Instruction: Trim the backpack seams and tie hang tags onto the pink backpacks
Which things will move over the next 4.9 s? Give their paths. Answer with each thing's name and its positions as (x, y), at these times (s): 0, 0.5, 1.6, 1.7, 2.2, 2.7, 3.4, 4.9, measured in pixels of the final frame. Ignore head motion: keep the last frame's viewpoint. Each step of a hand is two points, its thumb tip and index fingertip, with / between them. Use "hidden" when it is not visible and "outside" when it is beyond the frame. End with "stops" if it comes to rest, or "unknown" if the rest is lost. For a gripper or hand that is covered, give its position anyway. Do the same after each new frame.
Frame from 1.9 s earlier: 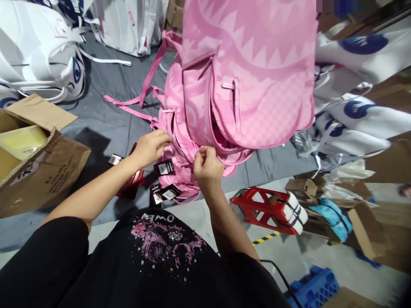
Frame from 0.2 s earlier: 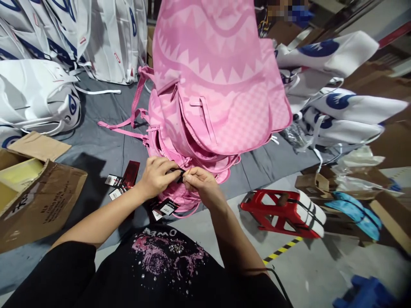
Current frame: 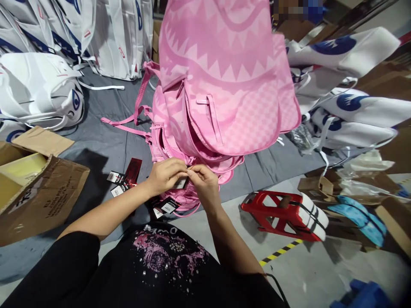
black and red hang tag: (182, 182) (182, 182) hidden hidden hidden hidden (179, 169) hidden

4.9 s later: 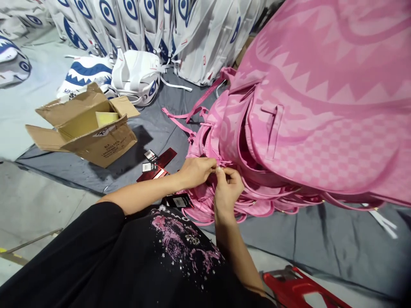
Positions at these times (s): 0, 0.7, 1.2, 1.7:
open cardboard box with yellow paper: (89, 128) (95, 123) (110, 131) (103, 126)
left hand: (212, 168)/(213, 170) (101, 118)/(102, 119) (112, 142)/(116, 133) (99, 130)/(102, 135)
right hand: (220, 168)/(220, 172) (169, 176)/(171, 171) (171, 175)/(171, 177) (172, 174)/(172, 177)

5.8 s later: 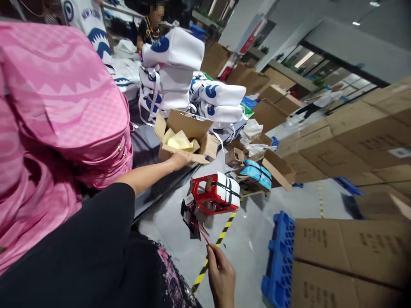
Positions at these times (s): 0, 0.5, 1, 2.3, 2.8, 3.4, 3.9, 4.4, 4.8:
open cardboard box with yellow paper: (184, 139) (192, 136) stops
bunch of red and black hang tags: (191, 218) (179, 177) (172, 182) (162, 184) (169, 177) (168, 182) (164, 187) (160, 185) (160, 187)
left hand: (193, 159)/(190, 158) (188, 158)/(188, 161) (169, 178)/(167, 178) (154, 170)/(152, 171) (162, 175)/(162, 175) (162, 183)/(161, 185) (161, 185)/(160, 186) (151, 192)/(153, 192) (152, 185)/(155, 184)
right hand: (210, 248)/(207, 247) (188, 177)/(184, 179) (174, 173)/(173, 177) (162, 171)/(165, 173) (165, 169)/(166, 172) (166, 176)/(166, 178) (162, 177)/(161, 179) (161, 178)/(161, 179) (155, 181)/(157, 181)

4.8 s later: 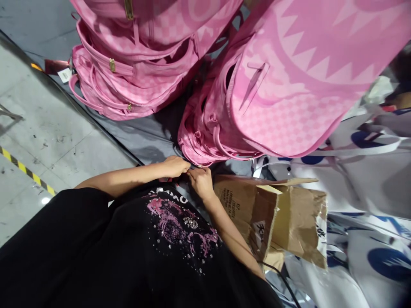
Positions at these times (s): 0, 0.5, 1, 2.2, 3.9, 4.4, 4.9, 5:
bunch of red and black hang tags: (182, 179) (184, 177) (182, 171) (188, 169) stops
black and red hang tag: hidden hidden hidden (165, 140) (166, 144) stops
left hand: (183, 169)/(184, 172) (186, 167)/(183, 169) (169, 159)/(169, 162) (170, 134)/(171, 139) (175, 142)/(176, 145) (173, 143)/(173, 147) stops

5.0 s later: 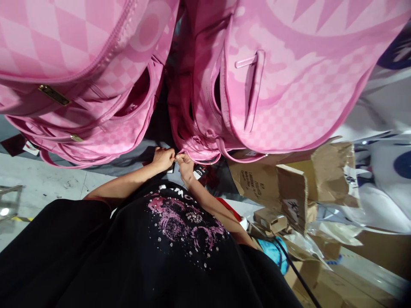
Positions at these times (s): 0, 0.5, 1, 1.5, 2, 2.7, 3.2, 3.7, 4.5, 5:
bunch of red and black hang tags: (200, 174) (200, 174) (200, 174) (200, 174) (200, 174) (200, 174) (200, 174) (206, 176) (214, 180) (209, 179)
black and red hang tag: (169, 169) (169, 168) (147, 155) (144, 154) (144, 153) (143, 153) (145, 151) (150, 153) (150, 153) hidden
black and red hang tag: hidden hidden hidden hidden hidden hidden hidden hidden (200, 175) (174, 172)
left hand: (174, 158)/(174, 159) (172, 158)/(173, 161) (171, 158)/(172, 159) (171, 158)/(172, 160) (171, 159)/(172, 160) (173, 159)/(173, 160) (173, 159)/(172, 159) (187, 165)/(188, 162) (201, 170)/(198, 168) (177, 152)/(179, 148)

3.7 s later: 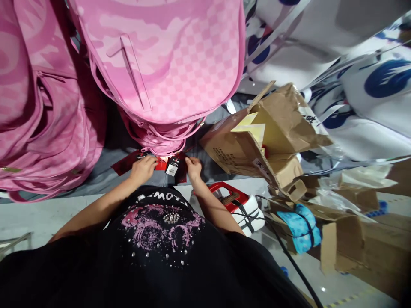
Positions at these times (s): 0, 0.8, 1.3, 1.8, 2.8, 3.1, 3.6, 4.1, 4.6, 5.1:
bunch of red and black hang tags: (181, 168) (192, 168) (183, 169) stops
black and red hang tag: hidden (174, 169) (140, 174) (139, 172) (138, 156) (136, 167) (137, 169) stops
left hand: (155, 163)/(157, 160) (173, 163)/(171, 163) (135, 153)/(138, 149) (142, 140)/(147, 140) (135, 141)/(141, 137) (143, 146)/(147, 146) (151, 148)/(155, 149) (147, 146)/(151, 150) stops

